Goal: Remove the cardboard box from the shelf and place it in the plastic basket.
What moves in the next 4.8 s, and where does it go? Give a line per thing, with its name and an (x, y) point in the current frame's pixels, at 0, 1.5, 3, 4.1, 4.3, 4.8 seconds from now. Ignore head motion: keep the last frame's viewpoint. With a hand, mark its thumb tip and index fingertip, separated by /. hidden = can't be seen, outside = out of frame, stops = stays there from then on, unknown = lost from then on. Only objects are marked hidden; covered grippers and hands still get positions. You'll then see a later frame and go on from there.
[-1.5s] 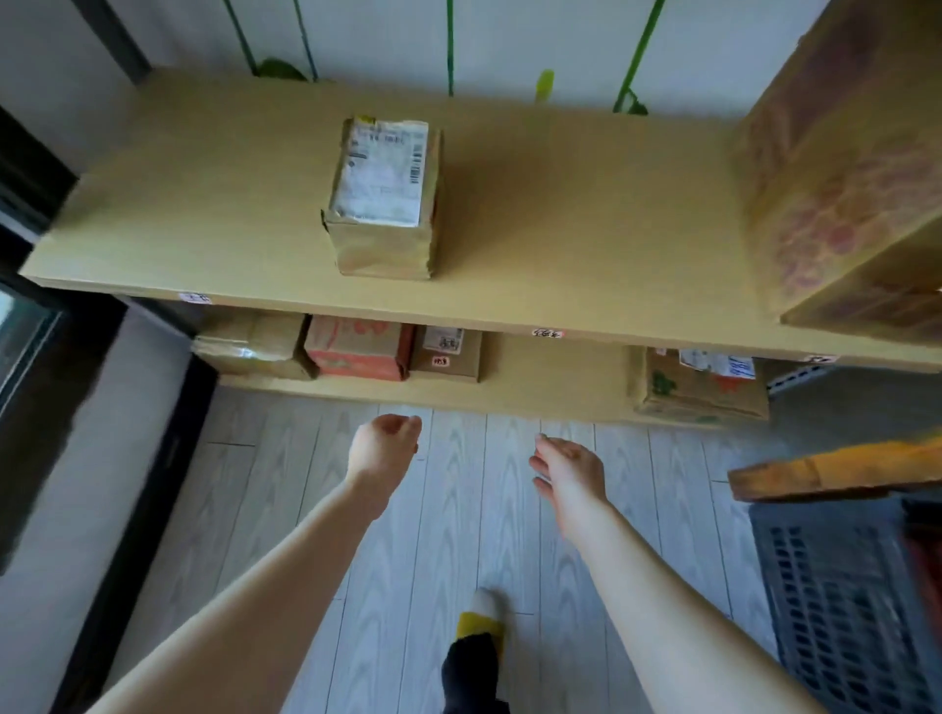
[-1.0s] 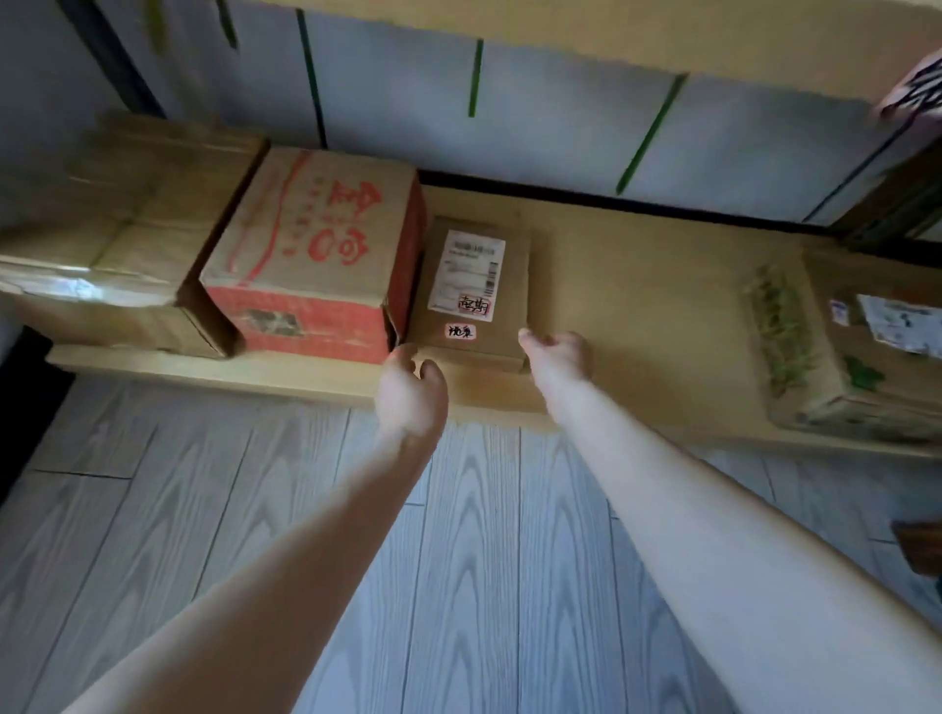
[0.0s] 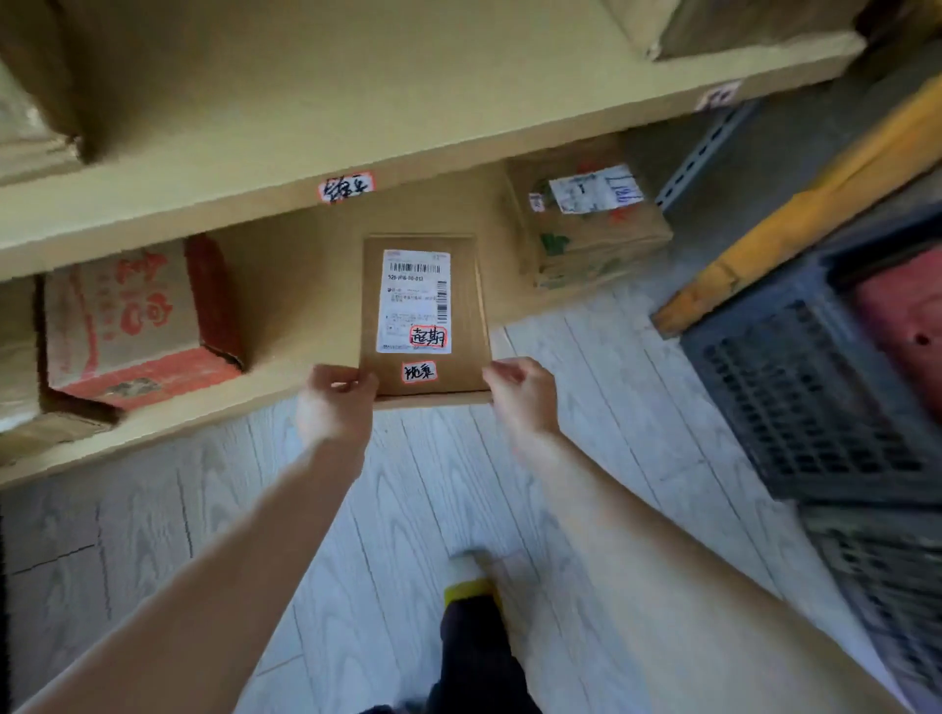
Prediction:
small flat cardboard box with white label: (424, 317) outside hidden hidden hidden hidden
red and brown printed cardboard box: (140, 324) (140, 324) (140, 324) (125, 339) (120, 353) (176, 343)
left hand: (367, 371)/(358, 371) outside unknown
right hand: (484, 371)/(485, 371) outside unknown

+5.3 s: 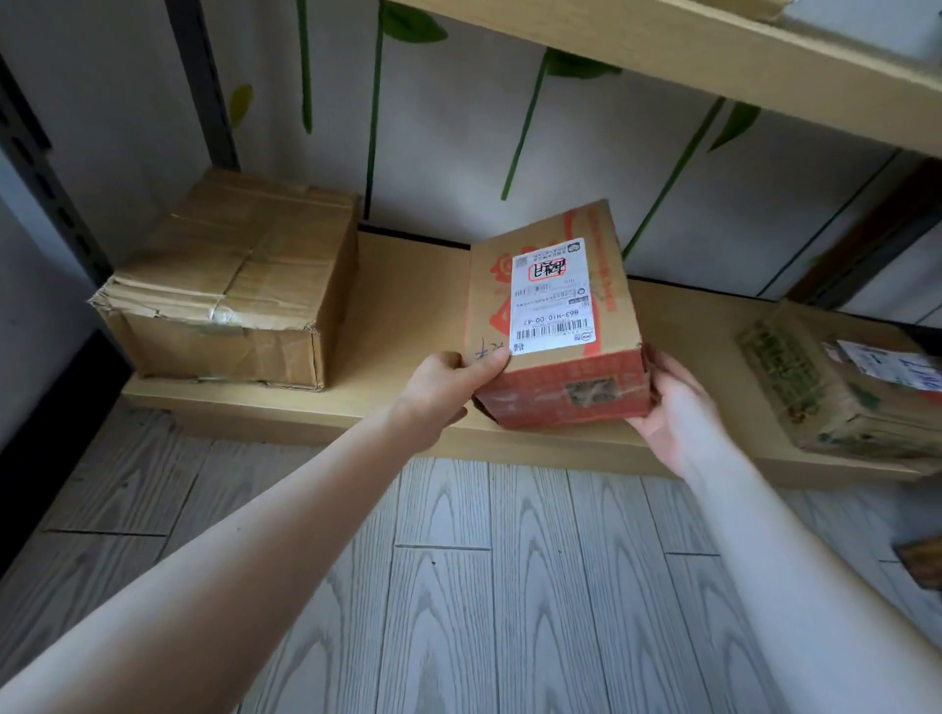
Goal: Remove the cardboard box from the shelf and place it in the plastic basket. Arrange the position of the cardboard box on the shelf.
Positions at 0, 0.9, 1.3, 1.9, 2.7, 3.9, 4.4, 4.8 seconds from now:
red and brown printed cardboard box: (556, 317) outside hidden hidden hidden hidden hidden hidden
left hand: (509, 352)/(494, 368) outside unknown
right hand: (641, 364)/(639, 341) outside unknown

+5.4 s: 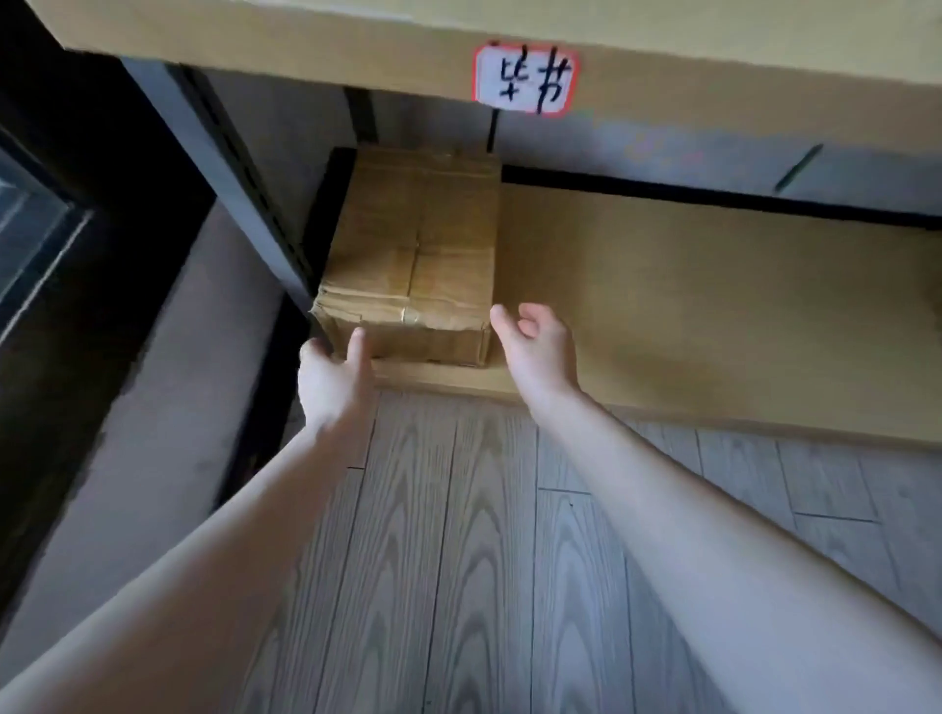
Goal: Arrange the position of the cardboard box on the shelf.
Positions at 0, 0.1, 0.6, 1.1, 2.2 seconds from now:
large taped brown cardboard box: (412, 258) (411, 261) (414, 272) (465, 291) (498, 327)
left hand: (355, 323)/(327, 342) (356, 317)/(329, 336) (363, 338)/(375, 358) (402, 365)/(442, 366) (414, 420)/(406, 393)
right hand: (493, 302)/(515, 300) (479, 289)/(497, 288) (504, 354)/(500, 350) (519, 306)/(509, 315) (562, 407)/(553, 408)

